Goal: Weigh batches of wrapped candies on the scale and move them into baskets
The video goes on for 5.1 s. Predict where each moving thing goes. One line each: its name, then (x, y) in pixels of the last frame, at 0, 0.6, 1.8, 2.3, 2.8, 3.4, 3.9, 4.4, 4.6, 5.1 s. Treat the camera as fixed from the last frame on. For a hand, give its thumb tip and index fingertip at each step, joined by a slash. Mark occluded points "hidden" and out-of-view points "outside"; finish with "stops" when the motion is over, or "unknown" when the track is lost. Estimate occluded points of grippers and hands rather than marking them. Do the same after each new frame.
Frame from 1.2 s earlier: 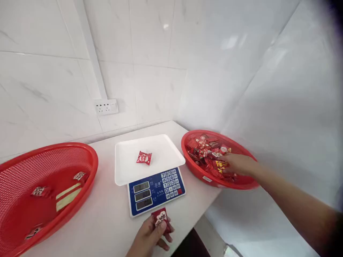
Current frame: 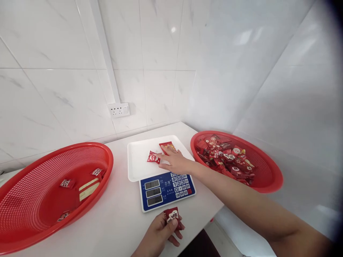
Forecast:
dark red candy packet with white label: (172, 216) (172, 218) (174, 222) (175, 222) (174, 220) (176, 224) stops
yellow candy with blue ends: hidden hidden hidden hidden hidden hidden hidden hidden (243, 149) (238, 140)
left hand: (176, 217)/(180, 219) (178, 218)/(181, 220) (185, 228)/(184, 231) (187, 228)/(184, 229) (185, 225)/(182, 225) (187, 230)/(184, 227) (187, 232)/(186, 231) stops
right hand: (158, 166)/(155, 155) (168, 165)/(163, 157) (236, 159)/(234, 152) (233, 152)/(228, 148) unknown

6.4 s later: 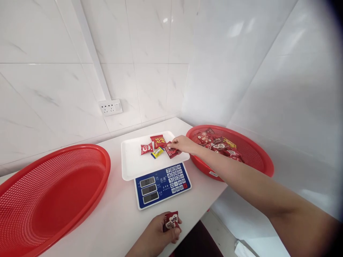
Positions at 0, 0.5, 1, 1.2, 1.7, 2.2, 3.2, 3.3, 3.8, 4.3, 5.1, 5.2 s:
dark red candy packet with white label: (171, 221) (171, 221) (171, 222) (171, 222) (169, 216) (174, 225) (176, 217) (176, 216) (177, 215) (177, 212) (181, 209) (181, 209)
dark red candy with picture: (172, 151) (171, 151) (158, 151) (152, 151) (153, 157) stops
left hand: (182, 229)/(180, 223) (181, 230)/(180, 223) (181, 231)/(180, 224) (180, 231)/(180, 224) (179, 221)/(177, 219) (182, 232)/(179, 239) (181, 222)/(178, 234) (182, 223)/(178, 234) (180, 220)/(175, 231) (178, 220)/(173, 234) (111, 184)/(106, 177) (125, 175)/(120, 167)
right hand: (166, 146)/(171, 149) (165, 146)/(164, 140) (158, 144)/(156, 143) (156, 149)/(151, 144) (178, 160)/(174, 157) (178, 218)/(178, 222) (175, 214)/(174, 234) (175, 215)/(174, 233) (176, 212)/(177, 230) (176, 215)/(174, 227) (180, 208)/(179, 221) (179, 208)/(178, 220)

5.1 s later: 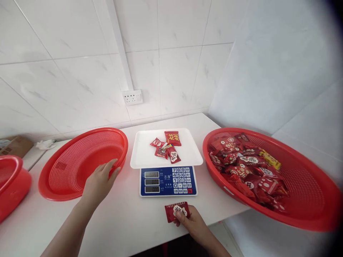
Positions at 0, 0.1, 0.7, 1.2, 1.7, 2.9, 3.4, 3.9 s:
red candy with white edges: (157, 143) (157, 143) (156, 142) (156, 141) (158, 144) (106, 160) stops
dark red candy with picture: (161, 152) (161, 152) (161, 152) (154, 149) (158, 150) (104, 170) stops
left hand: (119, 167)/(117, 160) (130, 163)/(129, 155) (173, 146)/(170, 132) (157, 153)/(155, 136) (162, 151)/(160, 141) (185, 142)/(174, 133) (176, 141)/(172, 138) unknown

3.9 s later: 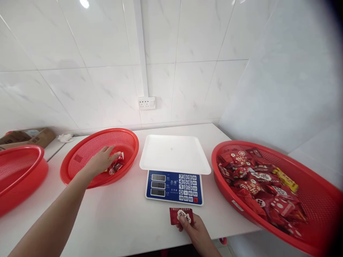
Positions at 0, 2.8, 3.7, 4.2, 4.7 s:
dark red candy packet with white label: (181, 216) (166, 150) stops
small dark red candy packet: hidden (208, 142) (189, 151) stops
red packet with pale yellow stripes: hidden hidden hidden (279, 177) (256, 153)
right hand: (179, 213)/(179, 227) (200, 145)/(201, 144) (277, 171)/(273, 165) (271, 181)/(276, 179) (246, 156)/(253, 152)

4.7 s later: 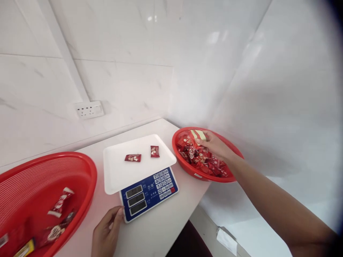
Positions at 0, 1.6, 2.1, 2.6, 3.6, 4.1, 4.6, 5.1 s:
red packet with pale yellow stripes: (198, 136) (146, 152) stops
small red and pink candy: hidden hidden hidden hidden (166, 144) (137, 155) stops
red and cream candy packet: hidden hidden hidden hidden hidden (165, 159) (160, 237) (162, 232)
small bright red candy: hidden hidden hidden hidden (170, 154) (157, 151) (153, 225) (160, 214)
left hand: (123, 212)/(122, 210) (121, 211)/(124, 210) (122, 212)/(125, 210) (122, 211)/(124, 211) (121, 211)/(124, 211) (121, 212)/(125, 210) (152, 236)/(151, 209) (167, 252)/(164, 209)

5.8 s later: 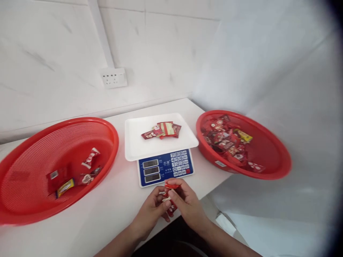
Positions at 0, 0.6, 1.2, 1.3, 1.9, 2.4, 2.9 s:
red and cream candy packet: (169, 205) (172, 212) (172, 206) (168, 200) (165, 159) (169, 141) (169, 141)
small bright red candy: (171, 186) (175, 189) (186, 181) (187, 184) (183, 157) (187, 178) (166, 200)
left hand: (171, 200)/(170, 192) (178, 204)/(174, 192) (172, 202)/(168, 187) (167, 199)/(164, 187) (156, 193)/(151, 176) (171, 209)/(172, 204) (170, 204)/(169, 208)
right hand: (169, 190)/(167, 185) (171, 194)/(169, 187) (177, 184)/(176, 181) (176, 184)/(174, 183) (172, 155)/(169, 159) (182, 169)/(182, 174) (167, 193)/(159, 192)

